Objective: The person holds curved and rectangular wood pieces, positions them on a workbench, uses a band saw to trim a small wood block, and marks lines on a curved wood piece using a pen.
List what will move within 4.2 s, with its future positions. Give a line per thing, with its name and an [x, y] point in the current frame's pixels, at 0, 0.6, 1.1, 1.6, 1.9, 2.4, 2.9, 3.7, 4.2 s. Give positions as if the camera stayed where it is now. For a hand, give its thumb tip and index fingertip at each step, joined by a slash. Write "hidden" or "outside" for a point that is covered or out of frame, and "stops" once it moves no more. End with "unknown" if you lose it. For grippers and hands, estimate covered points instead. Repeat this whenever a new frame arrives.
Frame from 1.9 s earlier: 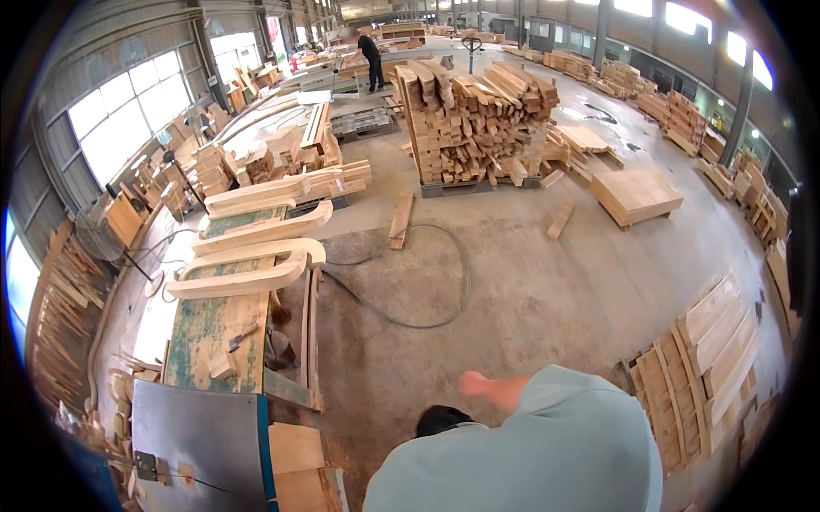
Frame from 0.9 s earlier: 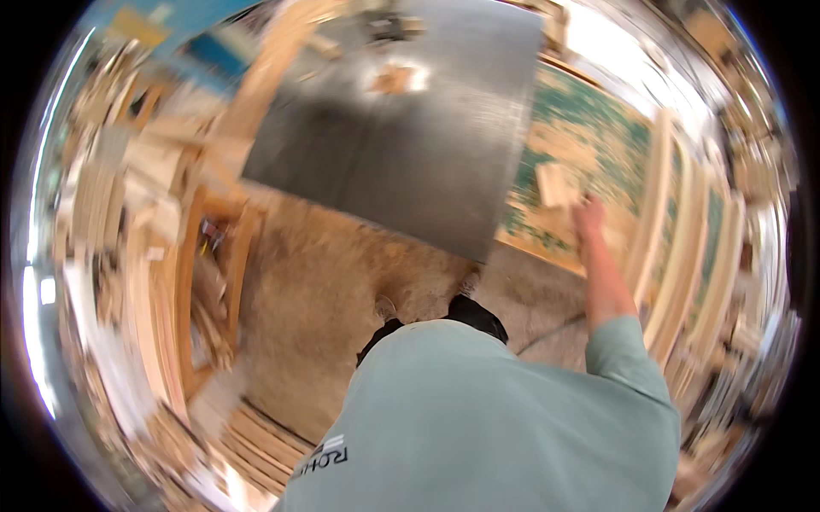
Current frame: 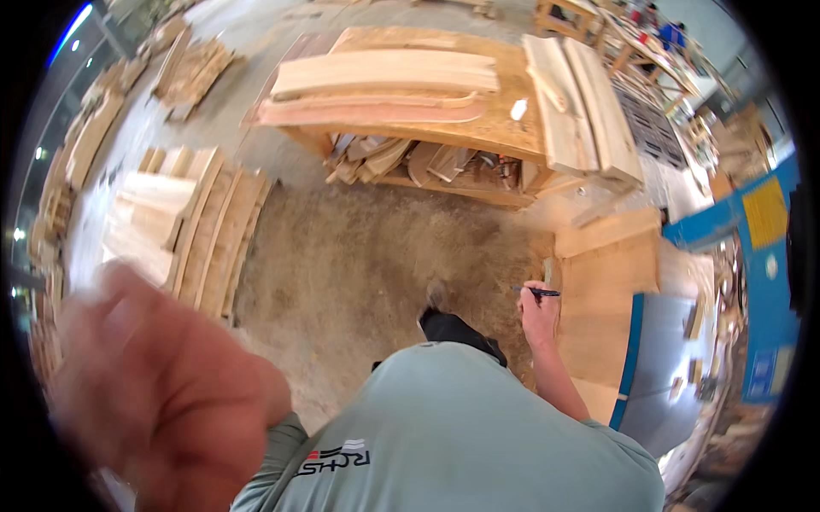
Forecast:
black pen: [539, 292] [403, 120] [352, 85] [327, 94] [329, 83] [301, 89] [276, 97] stops
long curved pinkish wood piece: [369, 114] [369, 114] [354, 143] [348, 156] [348, 152] [345, 154] [351, 154] stops
wide pale wood plank: [384, 72] [384, 72] [384, 72] [382, 103] [392, 104] [406, 105] stops
left hand: [166, 405]/[174, 344] [194, 61]/[196, 60] [274, 124]/[269, 134] [282, 130]/[274, 141] [281, 126]/[272, 137] [284, 123]/[275, 131] stops
right hand: [528, 289]/[528, 287] [400, 123]/[403, 131] [353, 89]/[354, 99] [329, 96]/[330, 107] [332, 86]/[331, 96] [300, 98]/[303, 103] [278, 106]/[285, 109] stops

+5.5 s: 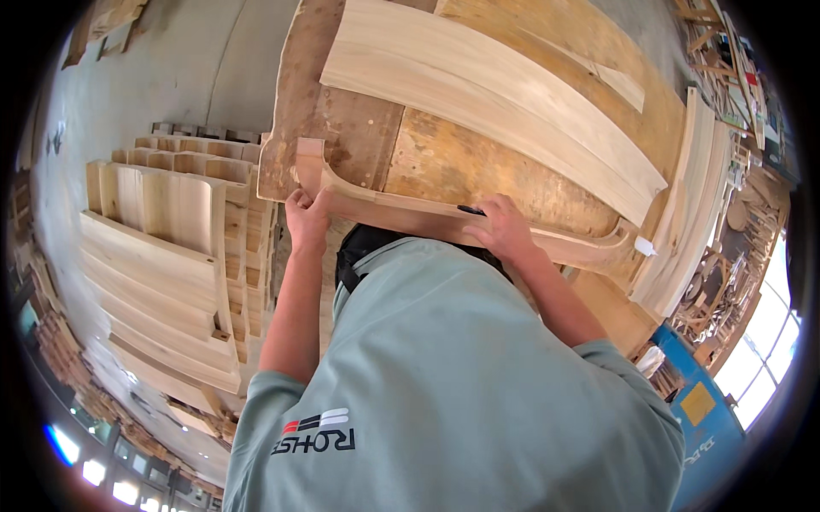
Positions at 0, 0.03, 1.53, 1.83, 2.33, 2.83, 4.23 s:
black pen: [471, 210] [475, 211] [591, 241] [594, 235] [563, 254] [575, 262] [608, 176]
long curved pinkish wood piece: [442, 220] [443, 221] [515, 228] [513, 221] [507, 223] [516, 221] [581, 128]
left hand: [328, 187]/[303, 188] [326, 187]/[303, 189] [395, 200]/[388, 173] [393, 192]/[390, 170] [403, 189]/[402, 171] [384, 171]/[384, 142] [453, 40]/[447, 24]
right hand: [470, 224]/[479, 209] [473, 225]/[482, 211] [585, 234]/[579, 237] [584, 231]/[580, 238] [557, 240]/[551, 249] [571, 247]/[563, 256] [608, 157]/[595, 157]

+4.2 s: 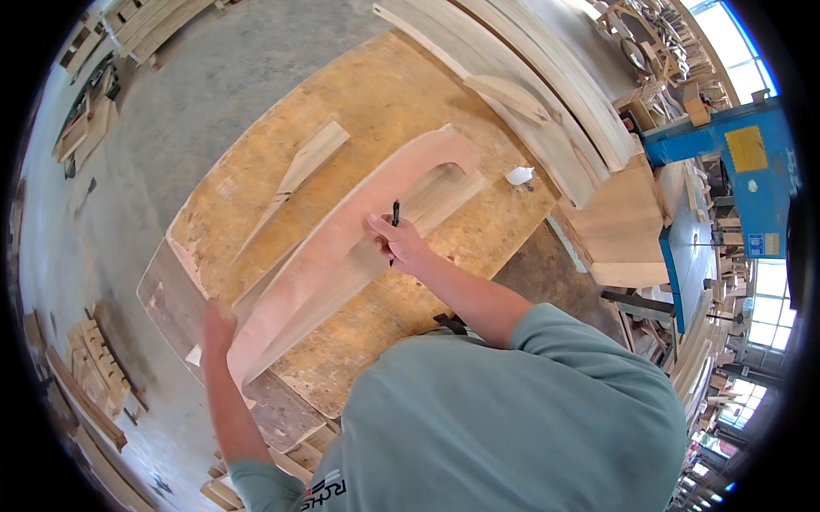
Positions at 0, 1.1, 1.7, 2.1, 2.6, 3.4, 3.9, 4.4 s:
black pen: [395, 218] [483, 155] [501, 164] [496, 163] [394, 302] [425, 286] [424, 289] [411, 287]
long curved pinkish wood piece: [328, 242] [321, 235] [322, 235] [312, 248] [309, 257] [333, 252] [335, 251] [347, 236]
wide pale wood plank: [348, 266] [348, 266] [348, 266] [348, 266] [348, 266] [352, 272] [358, 278] [366, 267]
small pale wood block: hidden hidden [241, 400] [276, 369] [358, 296] [409, 306] [408, 307] [401, 306]
left hand: [229, 320]/[220, 312] [228, 386]/[220, 389] [221, 385]/[224, 387] [218, 391]/[212, 396] [370, 290]/[361, 290] [326, 283]/[298, 243] [323, 284]/[299, 245] [317, 282]/[296, 245]
right hand: [370, 217]/[370, 225] [471, 174]/[481, 166] [480, 166]/[485, 173] [482, 166]/[490, 172] [392, 322]/[389, 302] [427, 303]/[431, 286] [427, 305]/[430, 288] [417, 305]/[418, 286]

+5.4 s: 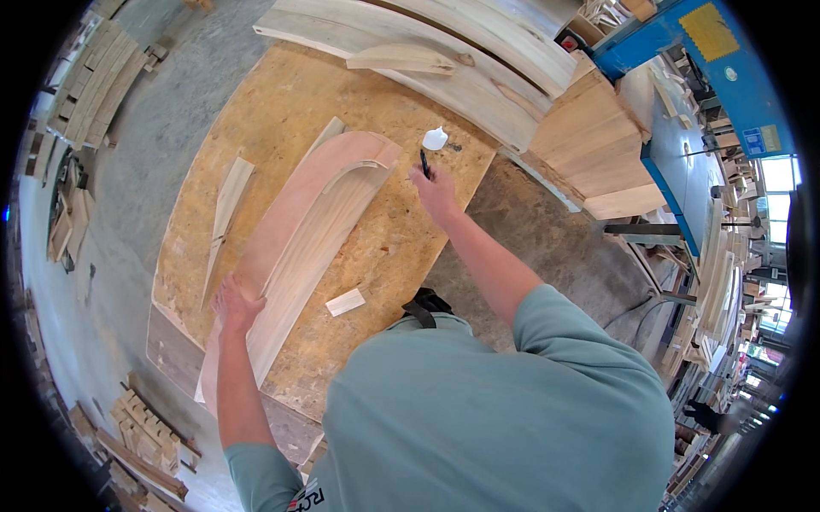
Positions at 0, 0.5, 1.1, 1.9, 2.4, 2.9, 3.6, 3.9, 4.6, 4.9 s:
black pen: [425, 165] [404, 144] [406, 145] [363, 296] [280, 388] [254, 394] [255, 386] [253, 380] [244, 373] [245, 375]
long curved pinkish wood piece: [282, 220] [278, 220] [271, 240] [257, 276] [257, 276] [257, 276] [257, 276] [257, 276] [257, 276] [254, 282]
small pale wood block: [345, 302] [345, 302] [345, 302] [345, 314] [267, 386] [244, 385] [245, 387] stops
left hand: [262, 301]/[232, 274] [261, 303]/[231, 273] [262, 304]/[236, 277] [341, 353]/[333, 347] [286, 394]/[279, 383] [264, 418]/[265, 410] [257, 413]/[258, 408] [257, 400]/[263, 396] [261, 410]/[261, 405] [223, 411]/[227, 403]
right hand: [409, 171]/[410, 174] [396, 147]/[398, 160] [401, 151]/[402, 161] [367, 318]/[356, 299] [292, 404]/[288, 385] [257, 405]/[260, 391] [255, 398]/[263, 394] [251, 391]/[258, 386] [239, 384]/[250, 386] [240, 387]/[250, 385]

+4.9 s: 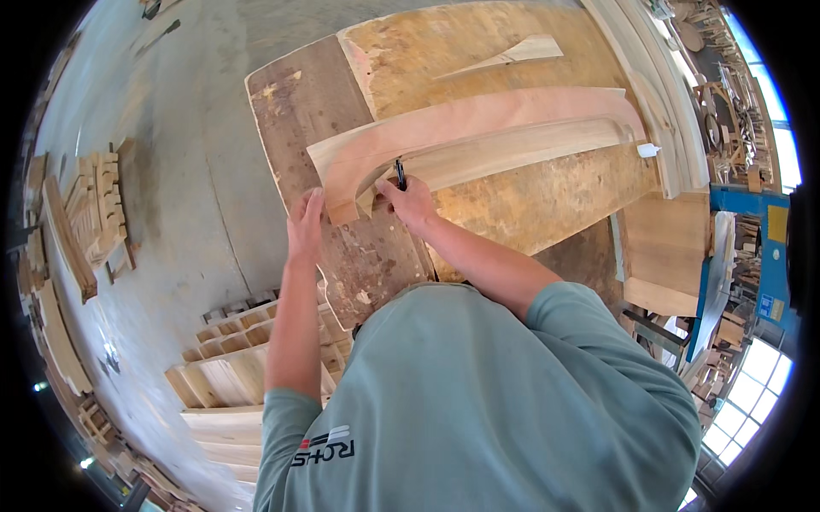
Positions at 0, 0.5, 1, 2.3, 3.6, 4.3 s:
black pen: [400, 174] [393, 180] [387, 183] [402, 178] [347, 217] [351, 204]
left hand: [319, 194]/[322, 193] [339, 174]/[348, 179] stops
right hand: [379, 182]/[385, 192] [373, 188]/[376, 194] [375, 187]/[379, 202] [376, 188]/[387, 189] [357, 227]/[365, 215] [359, 212]/[368, 209]

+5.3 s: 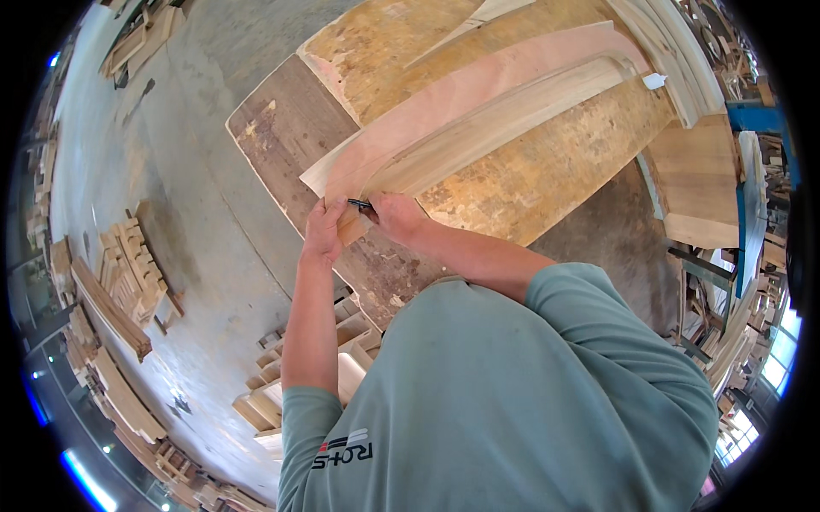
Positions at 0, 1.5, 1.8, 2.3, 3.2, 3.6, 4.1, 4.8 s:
black pen: [361, 205] [373, 141] [372, 139] [372, 140] [374, 137] [373, 140] [389, 188] [390, 182]
small pale wood block: [369, 195] hidden hidden hidden hidden hidden [375, 208] [371, 213]
left hand: [344, 196]/[347, 189] [358, 195]/[336, 185] [374, 199]/[329, 171] [377, 200]/[329, 172] [374, 197]/[331, 170] [365, 179]/[348, 168] [361, 174]/[356, 165] [358, 167]/[356, 166]
right hand: [364, 210]/[377, 208] [401, 158]/[372, 127] [401, 157]/[371, 125] [400, 158]/[372, 127] [401, 154]/[372, 124] [400, 156]/[375, 128] [379, 197]/[380, 199] [369, 190]/[371, 195]

